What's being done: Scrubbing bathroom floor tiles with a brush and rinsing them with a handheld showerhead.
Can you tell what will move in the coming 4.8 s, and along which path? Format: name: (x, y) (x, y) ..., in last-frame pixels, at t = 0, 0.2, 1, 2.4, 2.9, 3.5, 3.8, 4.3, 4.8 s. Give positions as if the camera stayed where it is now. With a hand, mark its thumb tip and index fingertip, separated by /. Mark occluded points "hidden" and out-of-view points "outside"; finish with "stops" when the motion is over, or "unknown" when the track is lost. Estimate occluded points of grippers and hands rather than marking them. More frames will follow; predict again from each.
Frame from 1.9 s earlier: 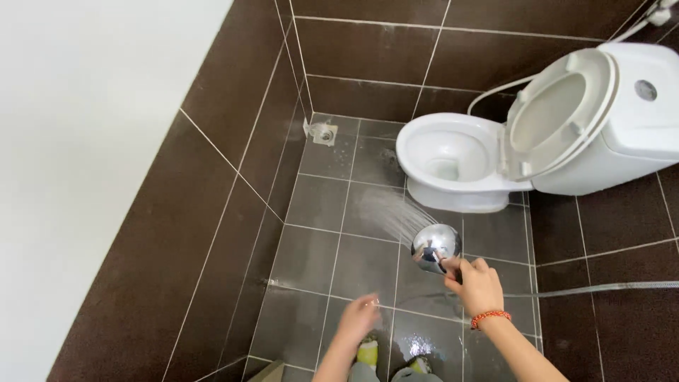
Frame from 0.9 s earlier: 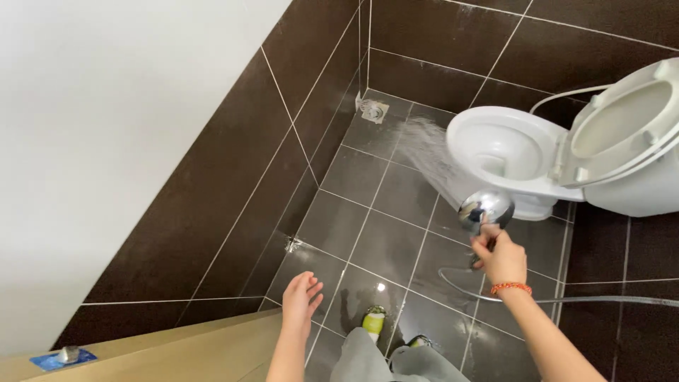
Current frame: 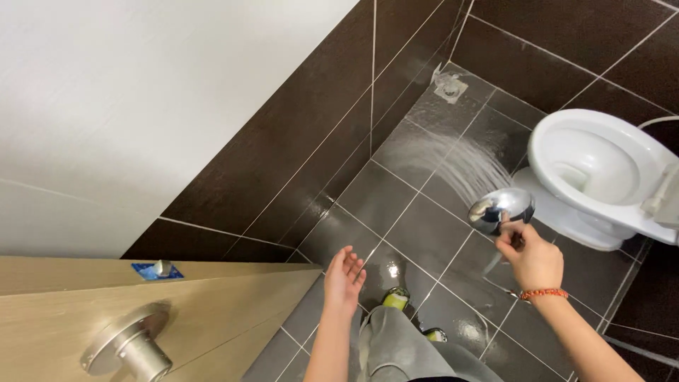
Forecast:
chrome handheld showerhead: (503, 216) (509, 226) (568, 273) outside (608, 365) (558, 298) (537, 266) (501, 262) (450, 244)
left hand: (343, 253)/(351, 249) (358, 248)/(366, 244) (404, 229)/(409, 227) (495, 242)/(495, 242) (472, 240)/(474, 242) (428, 250)/(433, 249) (402, 256)/(408, 251) (374, 273)/(379, 264) (356, 267)/(362, 260)
right hand: (500, 243)/(506, 234) (496, 251)/(504, 243) (555, 296)/(558, 293) outside outside (557, 325)/(563, 323) (544, 295)/(547, 291) (517, 287)/(517, 270) (467, 270)/(472, 253)

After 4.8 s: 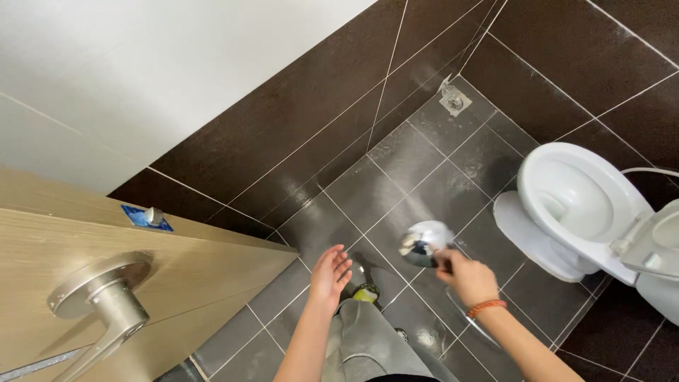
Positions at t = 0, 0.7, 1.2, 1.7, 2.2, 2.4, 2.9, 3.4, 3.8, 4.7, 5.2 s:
chrome handheld showerhead: (429, 247) (426, 243) (436, 178) (398, 160) (388, 153) (413, 110) (520, 67) (581, 77) (670, 59) outside outside
left hand: (335, 254)/(342, 248) (328, 250)/(332, 244) (331, 243)/(338, 239) (306, 241)/(313, 237) (303, 224)/(313, 220) (309, 226)/(318, 220) (359, 207)/(366, 199) (402, 172)/(404, 166) (438, 165)/(442, 159) (444, 180)/(450, 179) (447, 171)/(452, 166)
right hand: (440, 274)/(448, 259) (446, 263)/(448, 247) (446, 209)/(449, 194) (406, 186)/(406, 179) (402, 180)/(400, 170) (423, 147)/(422, 135) (508, 108)/(513, 105) (563, 113)/(570, 113) (624, 95)/(634, 102) outside outside

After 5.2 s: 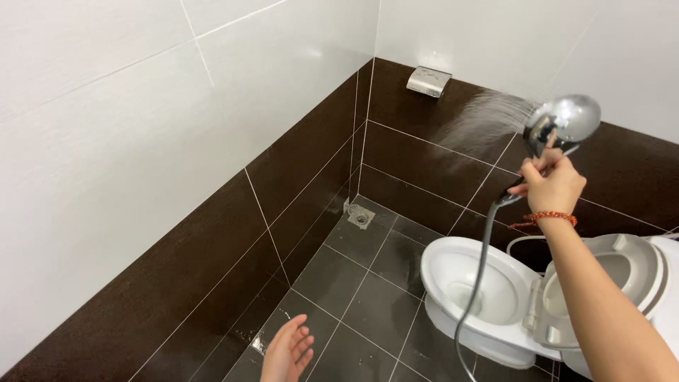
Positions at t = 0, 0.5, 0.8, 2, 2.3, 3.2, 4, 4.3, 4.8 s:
chrome handheld showerhead: (558, 131) (463, 137) (433, 191) outside outside outside outside outside outside
left hand: (295, 325)/(304, 316) (277, 335)/(292, 329) (253, 357)/(268, 347) unknown
right hand: (524, 163)/(533, 173) (444, 173)/(451, 174) (426, 222)/(429, 224) outside outside outside outside outside outside

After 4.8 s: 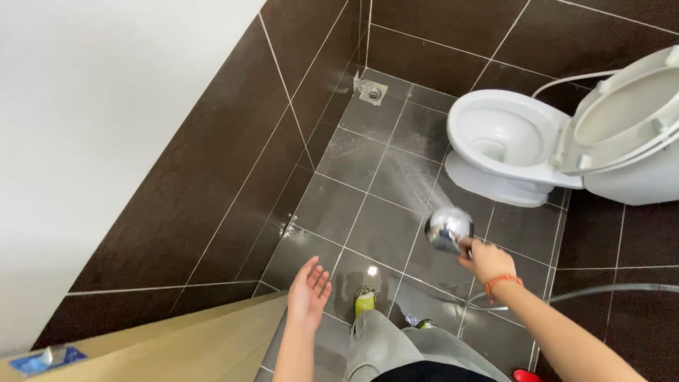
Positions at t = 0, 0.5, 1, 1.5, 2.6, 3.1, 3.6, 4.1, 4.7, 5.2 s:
chrome handheld showerhead: (451, 232) (486, 208) (378, 260) (457, 266) (654, 298) outside outside outside outside outside
left hand: (309, 265)/(315, 258) (317, 252)/(324, 246) (289, 278)/(295, 273) (309, 254)/(314, 250) (355, 224)/(362, 224) (389, 232)/(391, 229) (416, 236)/(418, 232) (450, 239)/(450, 236) (450, 241)/(453, 237) (441, 240)/(444, 236)
right hand: (460, 258)/(464, 250) (476, 235)/(486, 228) (396, 276)/(398, 264) (461, 293)/(468, 281) (599, 300)/(603, 315) (626, 312)/(628, 330) (651, 310)/(655, 326) (664, 322)/(663, 338) (678, 326)/(670, 337) (673, 332)/(656, 339)

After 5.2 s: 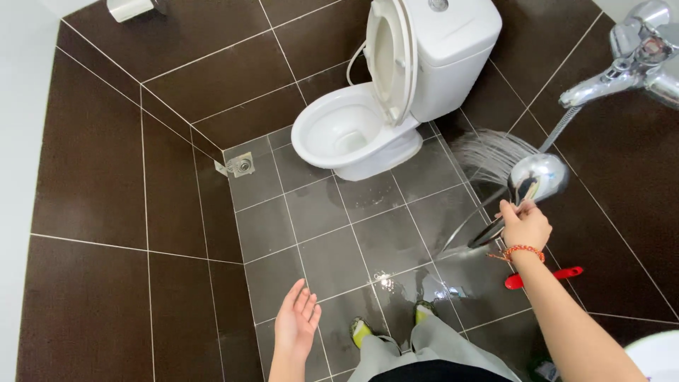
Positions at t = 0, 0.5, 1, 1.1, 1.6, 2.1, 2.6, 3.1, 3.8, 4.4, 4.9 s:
chrome handheld showerhead: (536, 181) (525, 226) (499, 216) (511, 212) (508, 212) (490, 211) (505, 218) (481, 220) (461, 209) (527, 189) (537, 196)
left hand: (298, 290)/(303, 281) (288, 303)/(293, 293) (290, 299)/(296, 290) (288, 298)/(293, 289) (285, 302)/(290, 293) (284, 302)/(289, 293) (283, 302)/(288, 293) (279, 315)/(284, 306) (382, 226)/(391, 218) (559, 153)/(567, 138) (624, 77)/(665, 35)
right hand: (504, 206)/(501, 219) (492, 242)/(490, 250) (479, 238)/(470, 241) (487, 235)/(477, 238) (479, 233)/(474, 235) (469, 233)/(464, 236) (473, 235)/(465, 238) (453, 240)/(445, 242) (434, 233)/(442, 245) (472, 225)/(474, 230) (489, 220)/(491, 226)

